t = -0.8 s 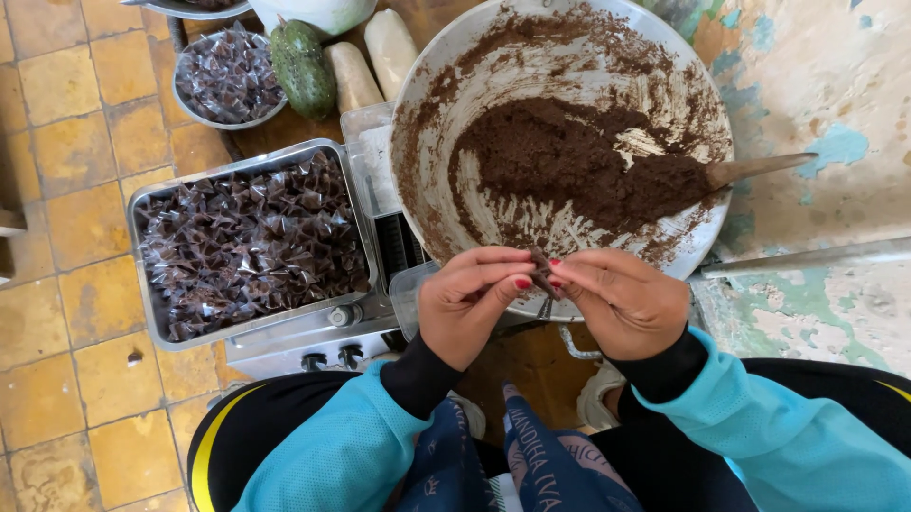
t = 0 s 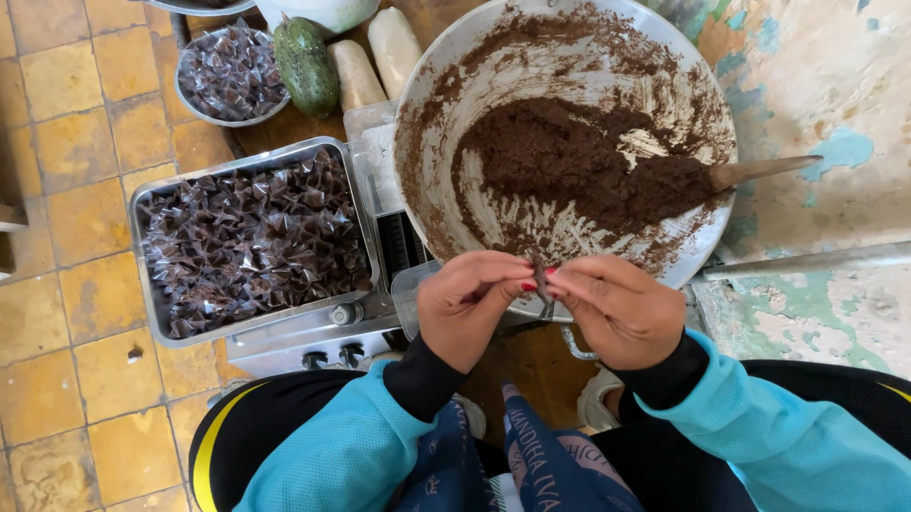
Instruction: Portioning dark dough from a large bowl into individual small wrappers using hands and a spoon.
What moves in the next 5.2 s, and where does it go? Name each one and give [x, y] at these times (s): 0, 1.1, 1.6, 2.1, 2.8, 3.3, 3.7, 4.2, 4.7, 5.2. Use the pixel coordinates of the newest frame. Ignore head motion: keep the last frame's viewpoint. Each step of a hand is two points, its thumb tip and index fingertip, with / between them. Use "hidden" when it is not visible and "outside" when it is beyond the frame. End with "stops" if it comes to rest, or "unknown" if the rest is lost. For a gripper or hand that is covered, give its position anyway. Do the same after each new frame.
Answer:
small clear wrapper with dark dough: [541, 279] [556, 288] [560, 267] [558, 267] [562, 268] [547, 266] [544, 279] [550, 293] [542, 299] [514, 253]
metal spoon: hidden hidden [642, 250] [684, 245] [698, 246] [583, 288] [568, 324] hidden hidden hidden
left hand: [519, 280]/[524, 268] [540, 272]/[552, 273] [546, 252]/[551, 256] [556, 258]/[557, 258] [556, 260]/[560, 261] [538, 247]/[545, 249] [536, 258]/[540, 262] [541, 277]/[537, 272] [530, 279]/[529, 278] [504, 257]/[506, 226]
right hand: [560, 290]/[553, 270] [548, 317]/[539, 305] [675, 234]/[641, 247] [753, 219]/[713, 241] [759, 233]/[714, 243] [585, 310]/[571, 295] [560, 341]/[562, 311] [569, 306]/[573, 291] [556, 308]/[559, 297] [526, 263]/[533, 249]

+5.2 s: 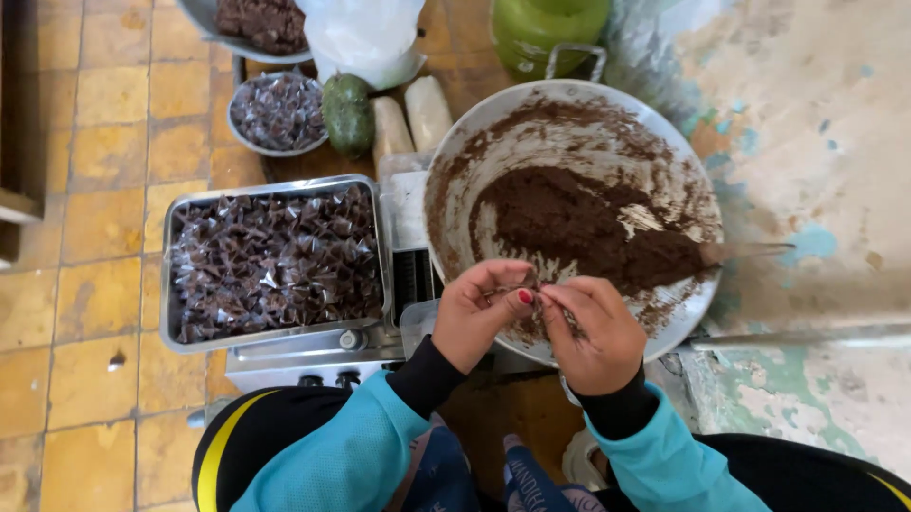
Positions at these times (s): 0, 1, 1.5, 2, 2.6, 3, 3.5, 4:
small clear wrapper with dark dough: [532, 292] [342, 312] hidden hidden hidden hidden hidden hidden
empty clear plastic wrapper: hidden hidden hidden hidden hidden hidden [485, 319] [541, 338]
left hand: [521, 295]/[524, 268] [315, 299]/[311, 287] [286, 296]/[282, 303] [319, 290]/[311, 296] [411, 306]/[396, 305] [398, 293]/[389, 295] [474, 348]/[474, 309] [543, 316]/[541, 339]
right hand: [545, 299]/[553, 287] [368, 307]/[369, 305] [394, 267]/[399, 265] [385, 275]/[381, 266] [456, 336]/[453, 329] [412, 316]/[423, 302] [487, 310]/[489, 318] [585, 360]/[581, 354]

